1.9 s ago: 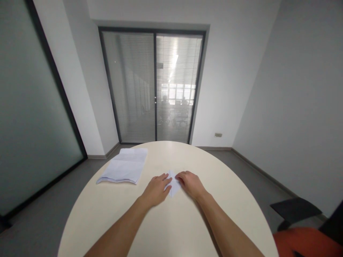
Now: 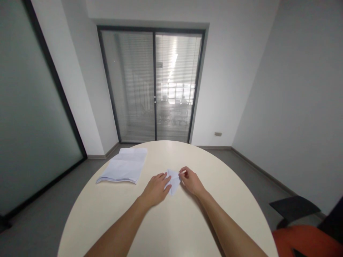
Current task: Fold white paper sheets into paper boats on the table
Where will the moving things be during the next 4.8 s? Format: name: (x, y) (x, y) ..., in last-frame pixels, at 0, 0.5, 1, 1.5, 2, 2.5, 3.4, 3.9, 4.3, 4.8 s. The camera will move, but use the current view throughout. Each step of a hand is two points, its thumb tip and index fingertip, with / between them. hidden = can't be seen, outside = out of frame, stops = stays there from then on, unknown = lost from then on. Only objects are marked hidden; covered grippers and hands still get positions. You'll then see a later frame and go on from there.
folded white paper boat: (173, 182) (173, 178) (171, 172) (172, 177) (173, 178) (173, 181) (174, 186) (175, 188) (175, 184) (176, 184)
left hand: (170, 186)/(172, 177) (167, 177)/(170, 174) (165, 173)/(165, 171) (163, 175)/(164, 177) (165, 174)/(166, 176) (162, 177)/(165, 178) (165, 185)/(174, 185) (172, 197)/(175, 190) (173, 190)/(176, 187) (171, 189)/(174, 181)
right hand: (180, 174)/(179, 174) (181, 174)/(177, 170) (181, 170)/(180, 173) (180, 175)/(179, 178) (179, 177)/(178, 180) (182, 177)/(180, 178) (187, 181)/(177, 179) (186, 184)/(176, 182) (185, 180)/(178, 179) (182, 181)/(182, 178)

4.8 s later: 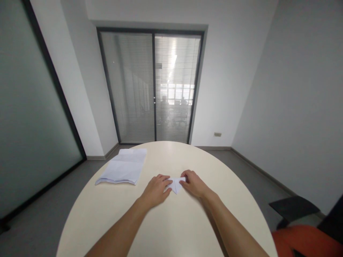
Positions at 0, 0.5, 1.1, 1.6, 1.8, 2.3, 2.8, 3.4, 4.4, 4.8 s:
folded white paper boat: (175, 184) (176, 167) (169, 175) (170, 178) (171, 179) (173, 179) (173, 175) (172, 178) (173, 178) (175, 181)
left hand: (170, 189)/(173, 182) (168, 181)/(167, 167) (170, 177)/(168, 165) (171, 176)/(172, 167) (171, 177)/(171, 167) (169, 177)/(168, 166) (171, 178)/(170, 167) (167, 177)/(170, 169) (172, 175)/(169, 174) (172, 176)/(174, 178)
right hand: (182, 181)/(182, 179) (182, 170)/(178, 167) (171, 183)/(165, 174) (171, 181)/(170, 169) (171, 183)/(169, 169) (175, 178)/(172, 168) (175, 175)/(173, 167) (177, 176)/(171, 171) (175, 174)/(173, 171) (175, 172)/(173, 172)

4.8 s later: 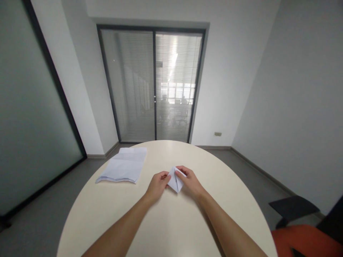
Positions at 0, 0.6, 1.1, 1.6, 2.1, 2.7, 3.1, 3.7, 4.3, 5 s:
folded white paper boat: (176, 180) (175, 182) (170, 184) (172, 184) (171, 181) (172, 178) (172, 177) (173, 181) stops
left hand: (173, 175)/(174, 177) (171, 177)/(174, 174) (167, 181)/(170, 175) (174, 190)/(174, 177) (172, 186)/(171, 176) (169, 184)/(171, 173) (167, 176)/(169, 166) (169, 174)/(170, 170) (168, 173)/(169, 173) (167, 173)/(168, 173)
right hand: (175, 171)/(173, 171) (175, 170)/(174, 172) (170, 187)/(168, 175) (175, 183)/(171, 173) (174, 186)/(170, 177) (173, 185)/(170, 173) (177, 177)/(171, 166) (175, 176)/(170, 171) (176, 175)/(173, 172) (180, 174)/(175, 174)

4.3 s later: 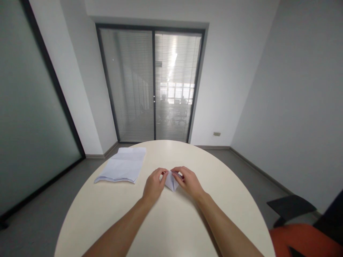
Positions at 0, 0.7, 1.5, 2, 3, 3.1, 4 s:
folded white paper boat: (171, 181) (171, 181) (168, 172) (173, 174) (170, 173) (170, 174) (171, 184)
left hand: (166, 173)/(168, 173) (165, 173)/(167, 173) (153, 165)/(153, 165) (161, 170)/(161, 168) (168, 171)/(166, 171) (169, 172)/(167, 170) (168, 185)/(174, 182)
right hand: (175, 175)/(171, 172) (178, 174)/(174, 174) (180, 172)/(182, 172) (175, 182)/(174, 164) (173, 178)/(173, 174) (174, 178)/(174, 176) (177, 178)/(177, 178)

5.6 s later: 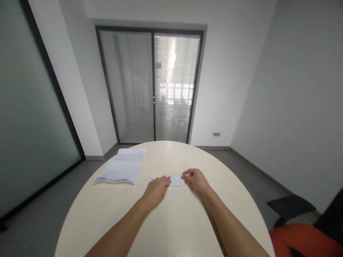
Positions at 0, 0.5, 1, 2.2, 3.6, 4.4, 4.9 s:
left hand: (169, 185)/(173, 184) (168, 185)/(172, 184) (169, 186)/(173, 185) (170, 189)/(170, 177) (167, 179)/(169, 179) (163, 179)/(167, 179) (160, 179)/(164, 180)
right hand: (182, 176)/(182, 176) (184, 175)/(183, 176) (187, 174)/(186, 176) (174, 182)/(172, 173) (175, 179)/(169, 178) (184, 181)/(171, 178) (186, 182)/(175, 180)

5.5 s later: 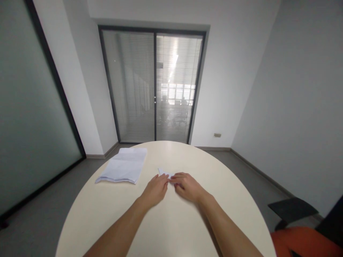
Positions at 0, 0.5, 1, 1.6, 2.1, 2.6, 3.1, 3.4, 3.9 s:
folded white paper boat: (169, 177) (179, 172) (191, 166) (209, 164) stops
flat white paper sheet: (123, 166) (123, 166) (123, 166) (123, 166) (123, 166) (123, 168) (123, 167) (122, 167) (157, 169)
left hand: (167, 182)/(171, 180) (166, 184)/(167, 176) (166, 184)/(167, 176) (166, 184)/(167, 177) (150, 176)/(149, 168) (138, 174)/(137, 176) (131, 173)/(133, 175) (134, 165)/(134, 167) (167, 182)/(168, 183)
right hand: (179, 185)/(168, 184) (185, 185)/(185, 166) (197, 174)/(197, 171) (214, 170)/(215, 167) (211, 168)/(220, 160) (190, 176)/(188, 170) (188, 176)/(184, 174) (188, 176)/(184, 173) (193, 168)/(191, 163)

